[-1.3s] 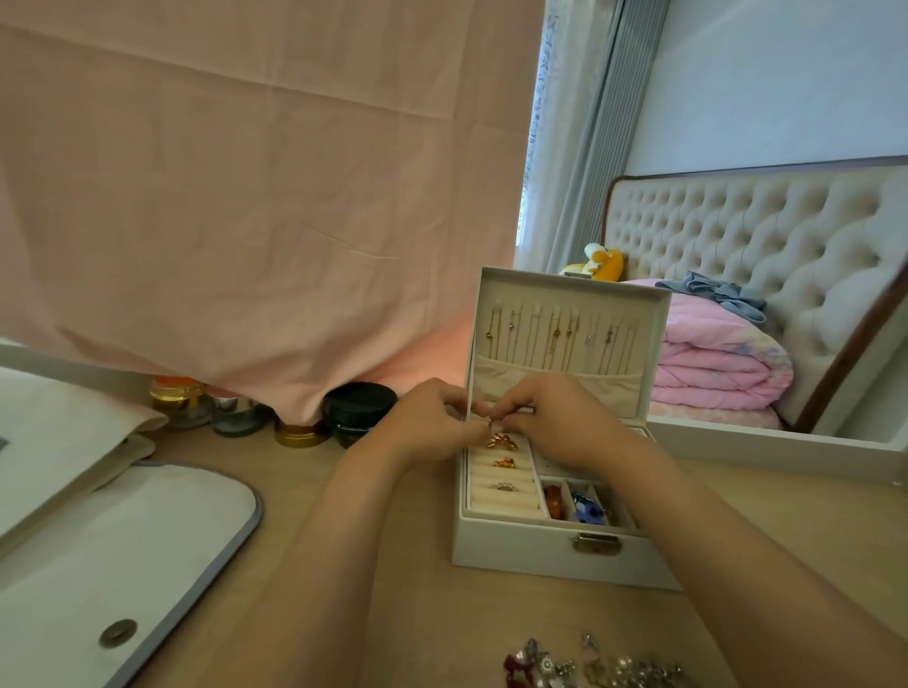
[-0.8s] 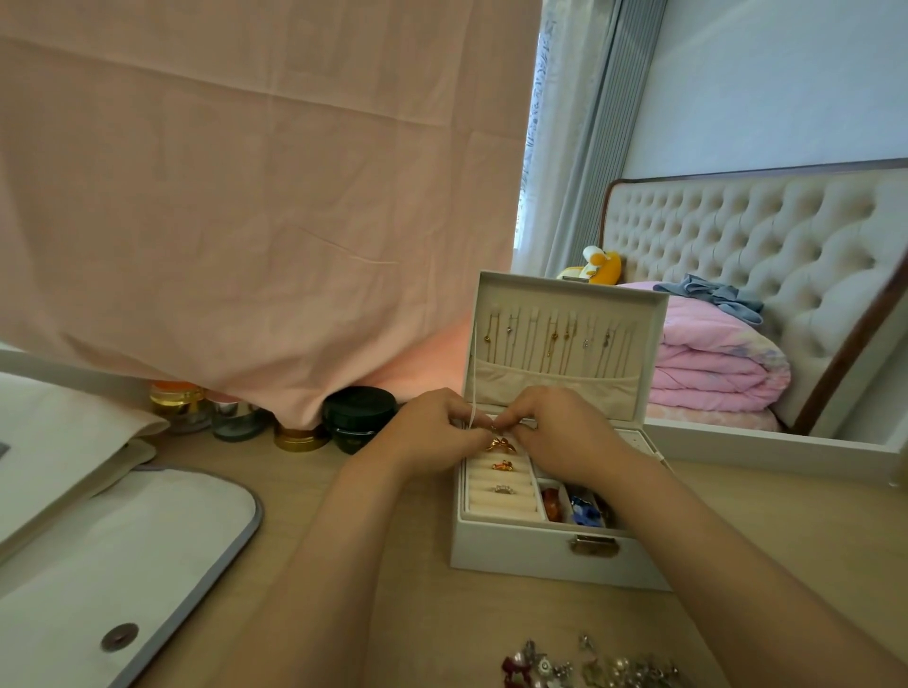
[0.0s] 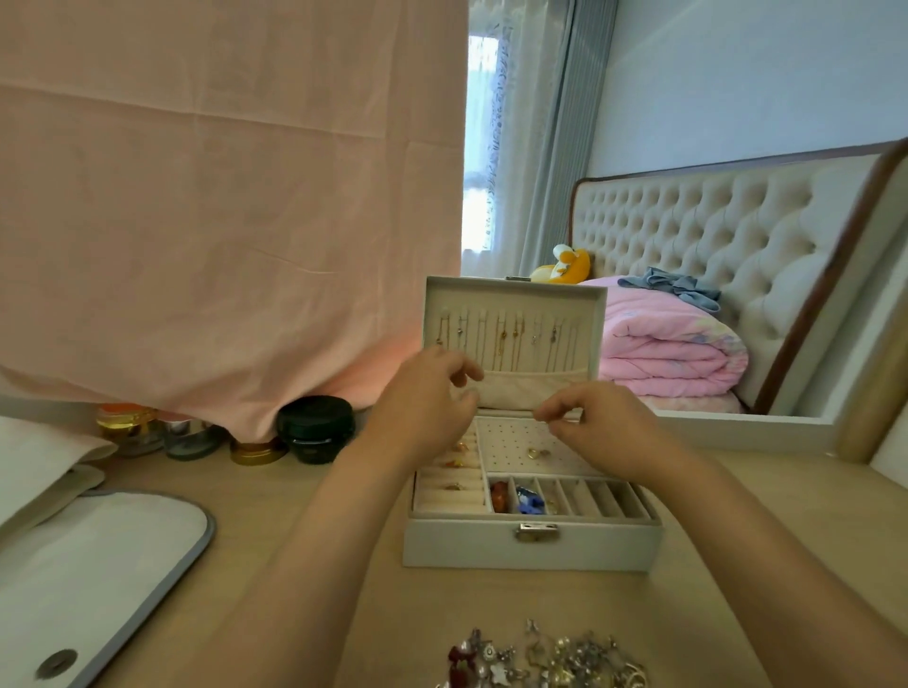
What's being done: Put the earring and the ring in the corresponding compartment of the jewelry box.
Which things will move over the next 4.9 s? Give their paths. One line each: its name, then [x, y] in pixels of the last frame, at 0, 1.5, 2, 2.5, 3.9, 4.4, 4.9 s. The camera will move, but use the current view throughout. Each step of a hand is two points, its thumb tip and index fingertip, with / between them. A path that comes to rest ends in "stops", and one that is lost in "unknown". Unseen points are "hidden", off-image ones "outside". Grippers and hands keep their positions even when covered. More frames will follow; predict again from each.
small gold earring: [538, 454] [552, 505] stops
silver stud earring: hidden hidden hidden hidden hidden [490, 649] [495, 605]
left hand: [480, 387]/[487, 368] [562, 490]/[565, 484] [556, 492]/[559, 500] [539, 471]/[539, 467] [486, 618]/[499, 601] [481, 625]/[497, 625] [494, 614]/[510, 584]
right hand: [547, 421]/[528, 414] [559, 460]/[557, 459] [561, 454]/[559, 454] [542, 480]/[537, 480] [507, 640]/[493, 635] [509, 646]/[489, 635] [499, 595]/[496, 603]

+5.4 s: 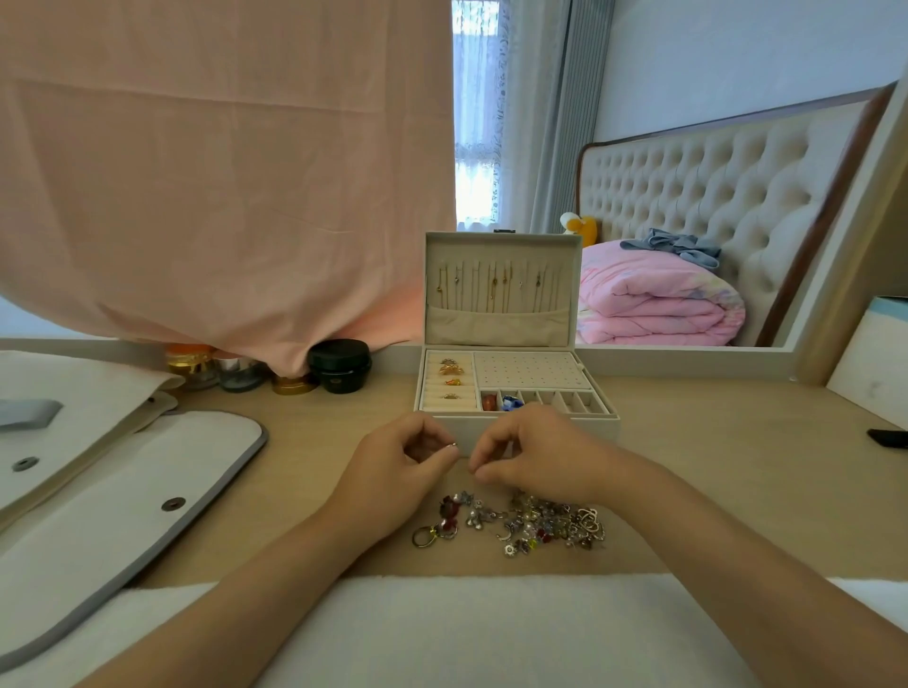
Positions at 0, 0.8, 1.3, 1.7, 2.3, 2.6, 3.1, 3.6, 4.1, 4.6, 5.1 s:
silver stud earring: [454, 445] [465, 434] hidden hidden hidden hidden hidden [529, 331] [515, 319] [488, 361] [484, 372]
tiny stud earring: hidden [489, 441] [497, 417] [518, 350] [563, 315] [567, 358] stops
left hand: [458, 449]/[456, 444] [476, 440]/[482, 426] [475, 425]/[485, 416] [502, 368]/[508, 370] [526, 312]/[524, 310] [523, 317]/[528, 315] [525, 325]/[534, 315] [530, 338]/[531, 326] [520, 325]/[515, 314] [490, 377]/[485, 358] [492, 382]/[487, 362]
right hand: [475, 472]/[470, 471] [481, 454]/[473, 442] [479, 415]/[480, 429] [504, 375]/[508, 364] [563, 335]/[561, 332] [566, 345]/[561, 344] [572, 348]/[564, 351] [558, 330]/[544, 326] [517, 326]/[514, 311] [487, 357]/[483, 355] [487, 367]/[482, 369]

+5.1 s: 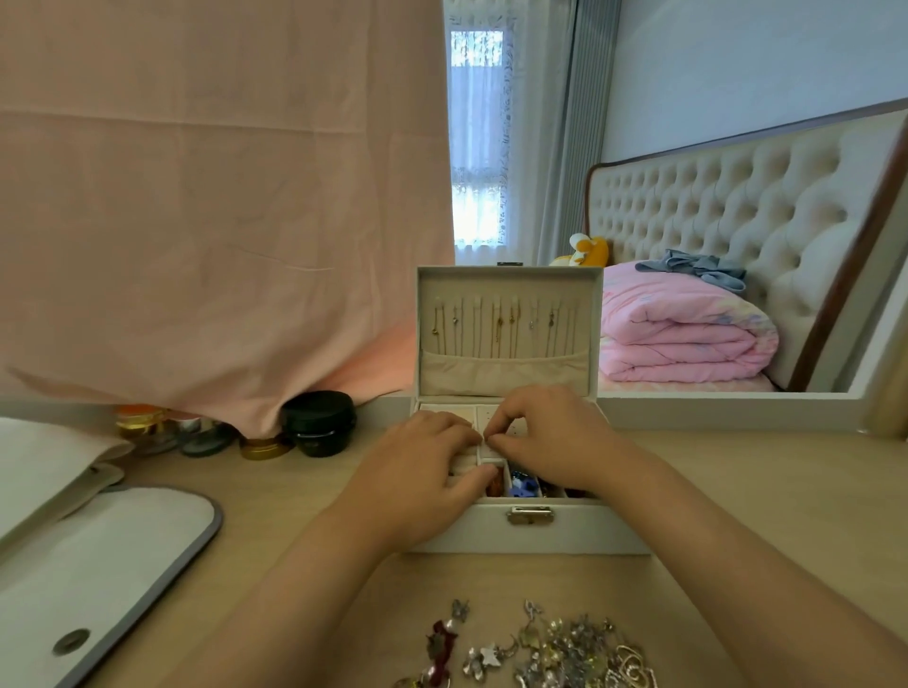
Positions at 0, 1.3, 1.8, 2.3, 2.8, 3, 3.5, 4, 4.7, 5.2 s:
silver bow earring: [460, 610] [456, 606] [449, 579] [437, 579] [438, 582] hidden hidden hidden hidden hidden
silver flower earring: [504, 653] [504, 653] [504, 653] [504, 653] [467, 650] [469, 588] [454, 557] [443, 554] [471, 453] [504, 367]
left hand: [496, 458]/[490, 426] [437, 601]/[452, 586] [451, 610]/[457, 572] [446, 594]/[440, 576] [444, 596]/[442, 577] [440, 591]/[451, 549] [446, 572]/[459, 559] [441, 567]/[459, 564] [477, 464]/[487, 456] [502, 366]/[503, 376]
right hand: [490, 433]/[484, 435] [456, 611]/[434, 589] [453, 589]/[447, 585] [473, 628]/[463, 615] [453, 647]/[451, 643] [464, 579]/[468, 595] [460, 576]/[455, 561] [440, 542]/[443, 585] [472, 440]/[473, 451] [512, 354]/[505, 361]

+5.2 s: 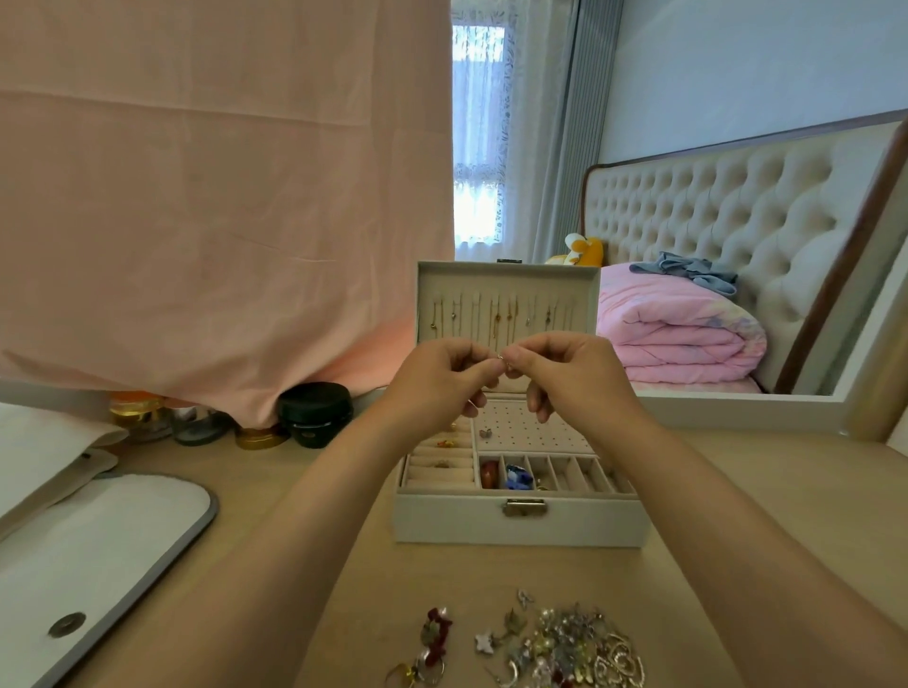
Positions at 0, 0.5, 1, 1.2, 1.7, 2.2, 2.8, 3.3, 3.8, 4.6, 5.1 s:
silver bow earring: hidden hidden hidden [475, 380] [487, 379] [487, 399] [483, 423] stops
silver flower earring: [502, 362] [500, 391] [495, 427] [496, 433] stops
red bow pearl earring: [437, 620] [437, 620] [437, 620] [437, 620] [437, 620] [437, 620] [437, 620] [437, 620] [437, 620] [443, 611] [433, 573]
left hand: [500, 361]/[502, 370] [493, 382]/[502, 388] [482, 381]/[487, 366] [483, 386]/[479, 379] [490, 384]/[485, 380] [471, 398]/[488, 387] [470, 420]/[483, 416] [475, 425]/[490, 404] [459, 428]/[467, 418] [424, 611]/[435, 608] [434, 603]/[440, 549]
right hand: [511, 349]/[504, 356] [502, 392]/[494, 387] [494, 423]/[498, 426] [497, 430]/[497, 432] [487, 389]/[489, 374] [489, 401]/[484, 397] [483, 412]/[478, 416] [507, 407]/[483, 411] [477, 428]/[457, 431] [445, 614]/[432, 613] [433, 585]/[431, 572]

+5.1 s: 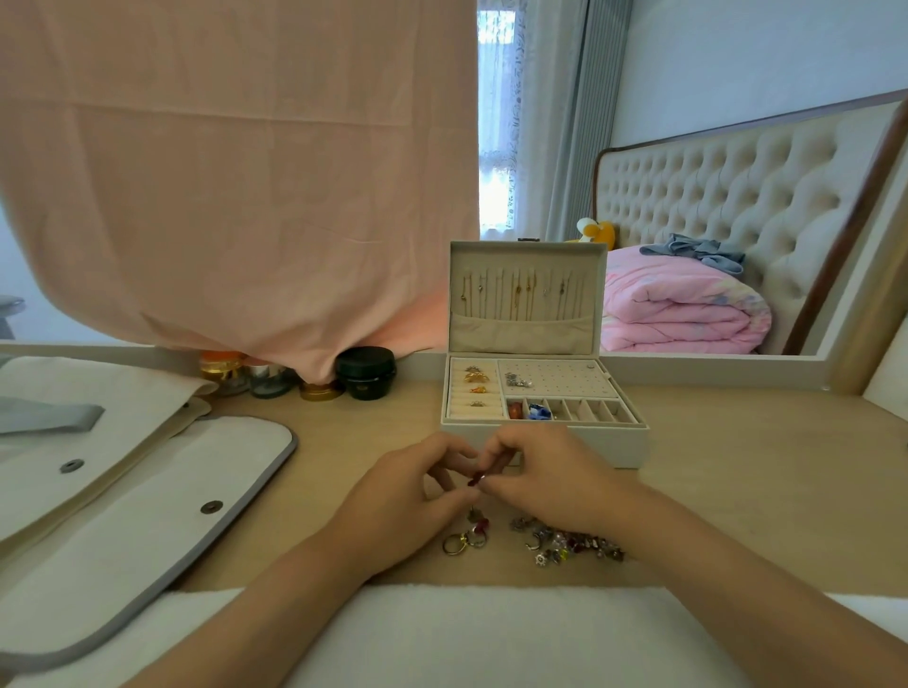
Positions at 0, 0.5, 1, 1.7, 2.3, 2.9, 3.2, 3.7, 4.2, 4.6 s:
red bow pearl earring: [475, 478] [463, 464] [456, 461] hidden hidden hidden hidden hidden [506, 323] [508, 320]
red bow pearl earring: [480, 526] [480, 526] [472, 524] [469, 443] [477, 424] [517, 318] [516, 323] [505, 357] stops
left hand: [479, 491]/[482, 454] [468, 476]/[480, 432] [462, 470]/[470, 446] [490, 453]/[488, 446] [477, 432]/[496, 419] [516, 316]/[521, 346] [496, 307]/[511, 307] [496, 317]/[501, 317] [499, 318]/[511, 313] [503, 312]/[510, 317]
right hand: [477, 482]/[475, 472] [471, 474]/[465, 450] [468, 521]/[455, 516] [476, 430]/[483, 443] [478, 441]/[478, 425] [520, 329]/[518, 313] [519, 321]/[514, 314] [506, 353]/[502, 353] [518, 332]/[509, 322] [509, 322]/[507, 310]

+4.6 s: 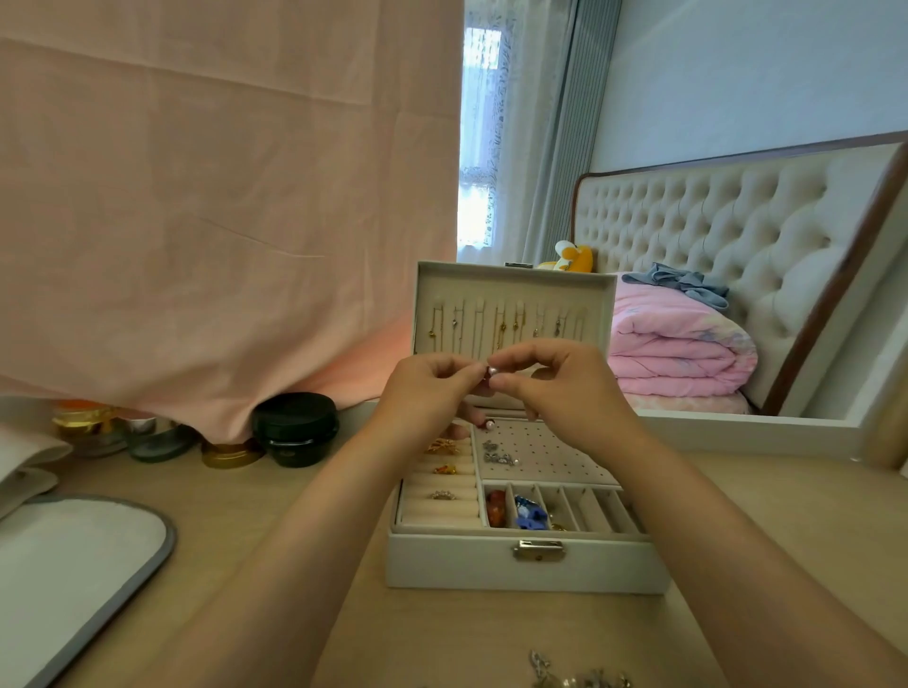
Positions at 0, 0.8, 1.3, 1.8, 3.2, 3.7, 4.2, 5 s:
red bow pearl earring: [490, 373] [500, 367] [501, 422] [498, 422] [496, 432] stops
dark gold flower earring: outside outside outside outside outside outside [411, 642] [427, 617]
white flower earring: outside outside outside outside outside hidden hidden [452, 619]
left hand: [484, 363]/[493, 369] [494, 361]/[504, 372] [483, 409]/[495, 399] [483, 422]/[496, 419] [473, 438]/[488, 423] [407, 643]/[425, 657] outside/[417, 658] [427, 637]/[433, 637]
right hand: [492, 377]/[490, 361] [498, 383]/[494, 358] [495, 417]/[503, 417] [503, 419]/[496, 413] [496, 444]/[486, 444] outside/[401, 685] [413, 677]/[410, 686] [458, 636]/[453, 624]

